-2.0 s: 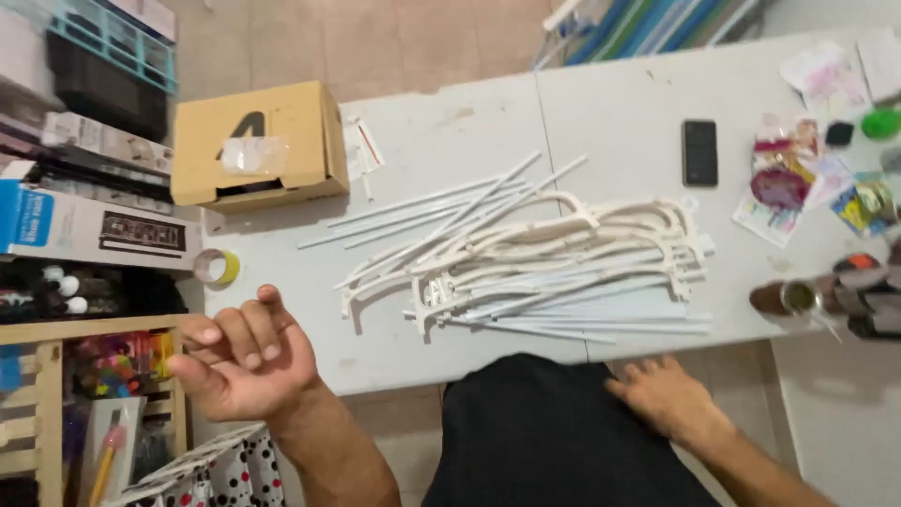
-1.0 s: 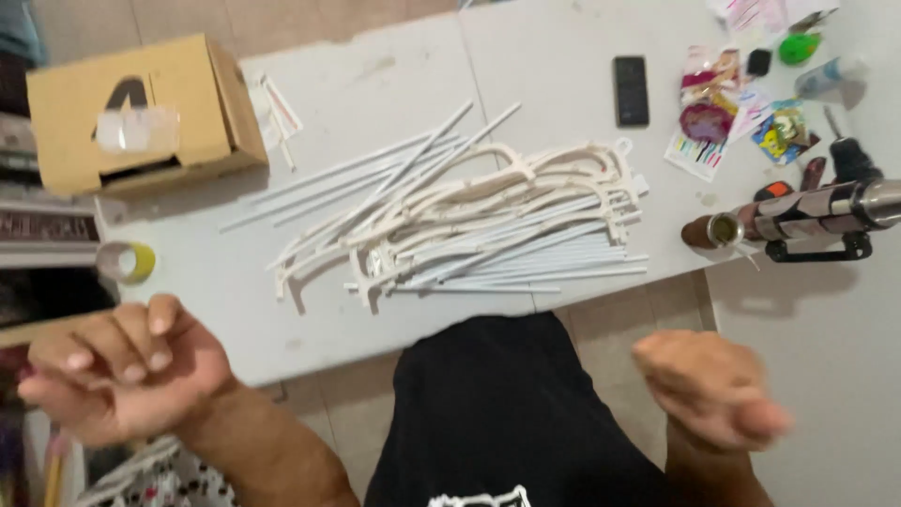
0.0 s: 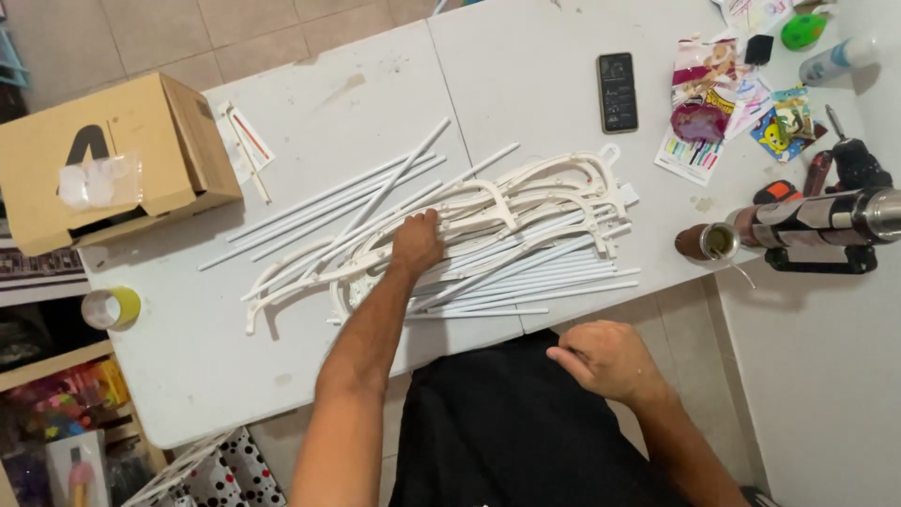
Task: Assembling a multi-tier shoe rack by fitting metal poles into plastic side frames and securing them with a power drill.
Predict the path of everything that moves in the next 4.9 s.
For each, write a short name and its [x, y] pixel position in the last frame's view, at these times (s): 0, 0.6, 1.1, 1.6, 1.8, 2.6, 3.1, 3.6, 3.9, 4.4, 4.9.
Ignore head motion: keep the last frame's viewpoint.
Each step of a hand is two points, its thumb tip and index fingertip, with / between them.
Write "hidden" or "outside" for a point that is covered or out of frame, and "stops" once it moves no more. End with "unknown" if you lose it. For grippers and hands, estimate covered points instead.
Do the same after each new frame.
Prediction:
bundle of white poles and plastic frames: [486, 239] [486, 239] [486, 239] [481, 245] [490, 244] [443, 229] [345, 213] [301, 199] [293, 195] [306, 196] [306, 196]
wavy white plastic side frame: [380, 251] [386, 244] [385, 243] [382, 258] [388, 257] [365, 281] [302, 290] [294, 268] [290, 264] [297, 284] [297, 284]
pair of white metal poles: hidden hidden hidden hidden hidden [264, 246] [161, 257] [117, 271] [114, 270] [133, 281] [170, 287]
left hand: [437, 240]/[432, 224] [429, 219]/[422, 205] [411, 191]/[383, 170] [440, 200]/[434, 187] [451, 195]/[447, 190] [407, 199]/[403, 205] [294, 197]/[299, 205] [244, 210]/[249, 216] [245, 223]/[232, 220] [215, 270]/[199, 280] [207, 302]/[202, 304]
right hand: [551, 348]/[566, 349] [570, 309]/[573, 304] [505, 310]/[509, 339] [508, 297]/[503, 318] [511, 290]/[500, 304] [450, 231]/[449, 252] [343, 205]/[365, 222] [284, 194]/[322, 199] [292, 197]/[327, 194] [328, 212]/[354, 197] [359, 249]/[382, 233]

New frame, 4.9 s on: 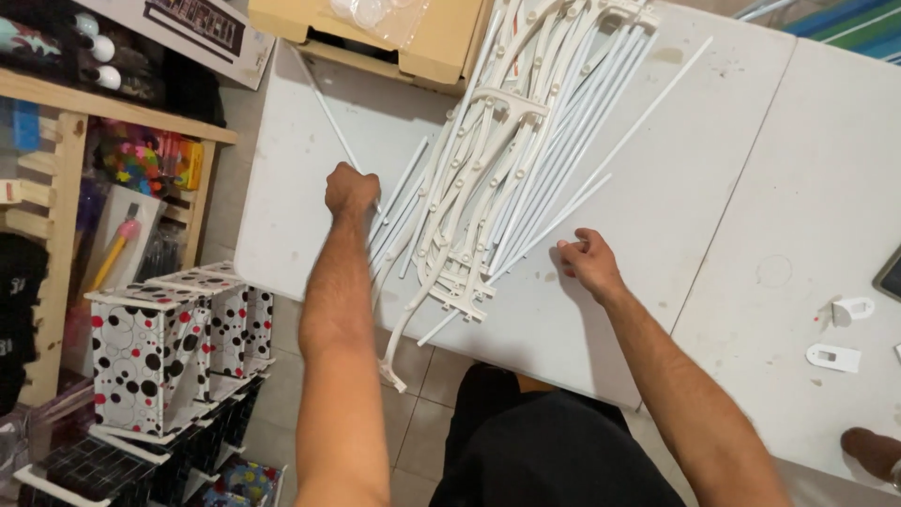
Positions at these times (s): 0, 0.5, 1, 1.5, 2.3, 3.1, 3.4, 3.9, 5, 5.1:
wavy white plastic side frame: [453, 225] [453, 225] [453, 225] [453, 225] [453, 225] [456, 225] [459, 223] [417, 202] [447, 194] [466, 181]
pair of white metal poles: [345, 148] [336, 211] [340, 215] [312, 238] [351, 215] [407, 156] stops
left hand: [366, 185]/[355, 181] [346, 207]/[337, 203] [370, 214]/[350, 210] [316, 255]/[308, 247] [352, 189]/[340, 165] [475, 205]/[461, 195] [474, 207]/[460, 190] [420, 192]/[433, 174] [494, 196]/[497, 166] [500, 197]/[503, 172]
right hand: [559, 243]/[580, 236] [554, 253]/[574, 242] [556, 258]/[575, 244] [556, 259]/[574, 245] [559, 263]/[574, 250] [581, 336]/[591, 323] [609, 354]/[619, 343] [621, 375]/[630, 364] outside outside

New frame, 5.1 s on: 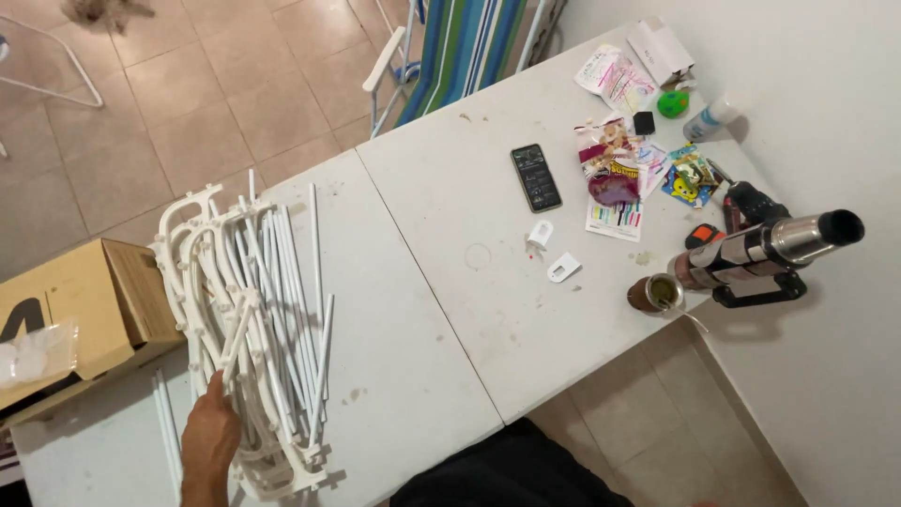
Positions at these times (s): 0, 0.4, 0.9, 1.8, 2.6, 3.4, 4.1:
wavy white plastic side frame: [222, 394] [208, 405] [497, 353] [468, 338] stops
left hand: [220, 395]/[221, 373] [222, 386]/[223, 362] [534, 368]/[542, 358] outside outside outside outside
right hand: [681, 478]/[683, 490] [693, 472]/[696, 471] [621, 452]/[618, 439] [528, 438]/[533, 423] outside outside outside

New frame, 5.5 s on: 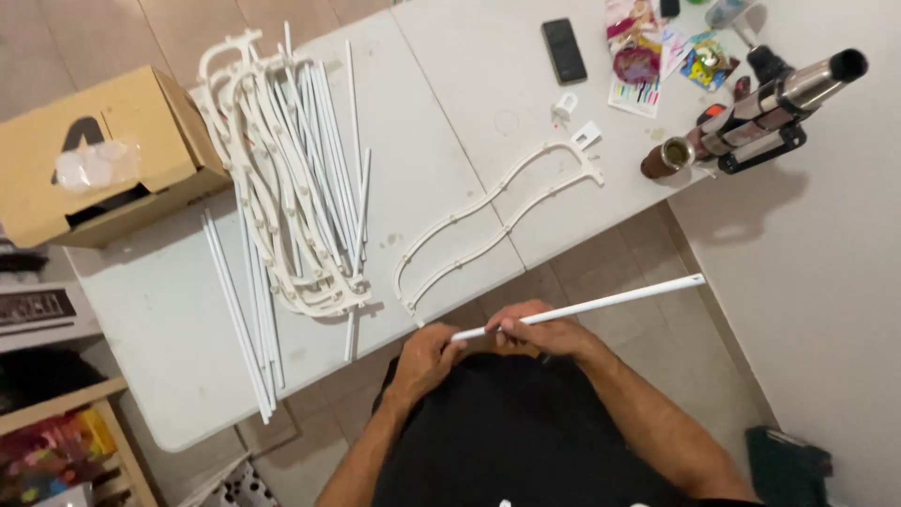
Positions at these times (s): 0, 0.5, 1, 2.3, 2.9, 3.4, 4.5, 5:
wavy white plastic side frame: [496, 218] [494, 224] [495, 232] [523, 206] [527, 211] [527, 213] [527, 216] [520, 224]
white metal pole: [577, 308] [665, 217] [684, 138] [481, 226] [447, 172] [432, 172] [435, 186] [432, 203]
flat white plastic hook: [586, 135] [586, 135] [585, 91] [596, 104] stops
left hand: [464, 341]/[459, 336] [424, 304]/[406, 284] [413, 297]/[416, 282] [428, 274]/[418, 259] [429, 278]/[420, 266] [428, 274]/[423, 267] [426, 271]/[422, 266] [366, 333]/[352, 336]
right hand: [504, 320]/[490, 329] [601, 187]/[598, 198] [633, 115]/[631, 126] [465, 217]/[464, 225] [432, 202]/[440, 218] [422, 204]/[433, 217] [420, 199]/[432, 217] [536, 266]/[536, 265]

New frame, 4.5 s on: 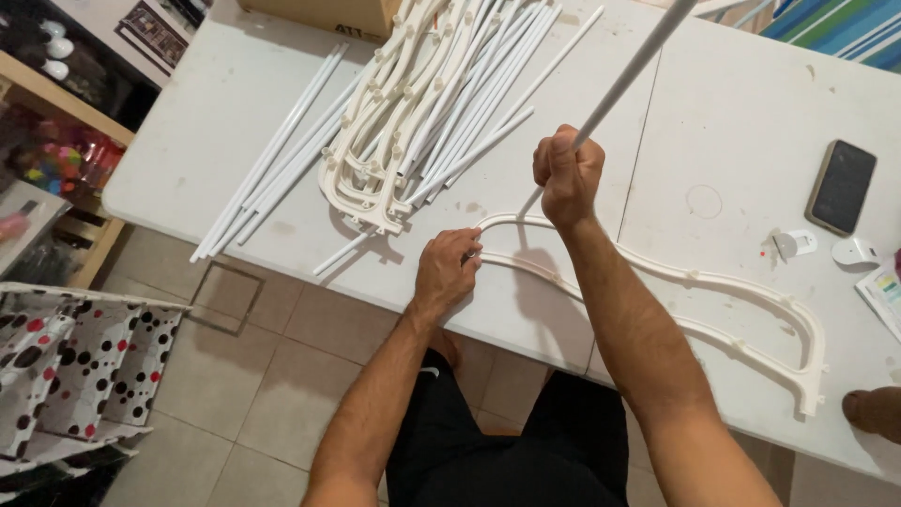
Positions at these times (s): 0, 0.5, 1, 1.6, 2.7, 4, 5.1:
wavy white plastic side frame: [655, 299] [640, 297] [640, 297] [640, 297] [639, 293] [639, 279] [639, 279]
white metal pole: [605, 106] [573, 137] stops
white metal pole: [425, 190] [437, 178] [460, 184] [680, 397] [550, 170] [478, 157] [478, 157]
left hand: [480, 257]/[481, 247] [360, 255]/[344, 240] [397, 338]/[417, 346] [469, 359]/[468, 340] [465, 256]/[463, 258] [409, 270]/[408, 260] [264, 186]/[255, 182]
right hand: [563, 126]/[552, 174] [616, 364]/[617, 361] [556, 373]/[556, 369] [582, 398]/[562, 400] [493, 211]/[492, 243] [526, 316]/[552, 278] [598, 441]/[597, 432]

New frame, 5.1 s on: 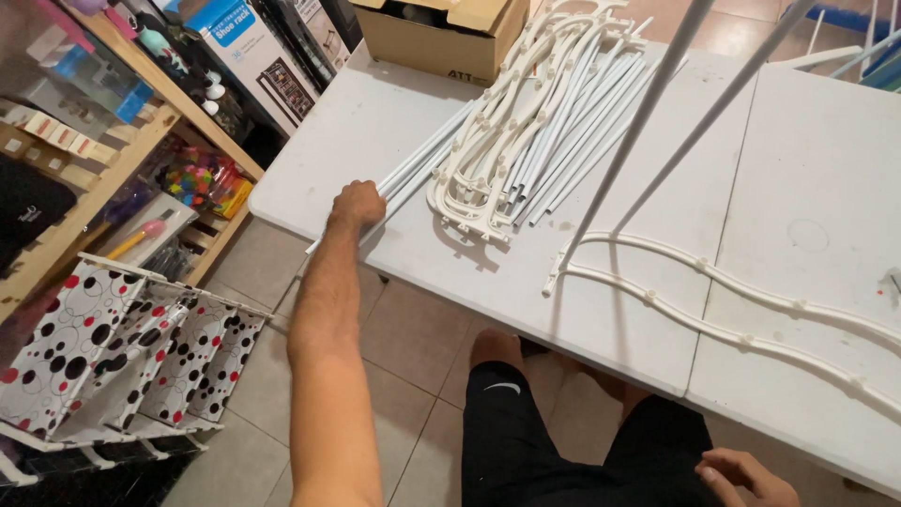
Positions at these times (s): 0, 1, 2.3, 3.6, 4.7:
wavy white plastic side frame: [732, 310] [732, 310] [733, 320] [737, 305] [760, 321]
white metal pole: hidden [371, 193] outside [826, 160] [833, 171]
pair of white metal poles: [394, 176] [463, 342] [652, 286] [632, 282] [702, 378]
left hand: [381, 197]/[371, 195] [478, 452]/[496, 442] [632, 303]/[625, 299] [647, 292]/[626, 279] [667, 417]/[675, 427]
right hand: [701, 471]/[699, 462] [593, 503]/[584, 399] outside [766, 168]/[781, 211] [682, 398]/[655, 384]

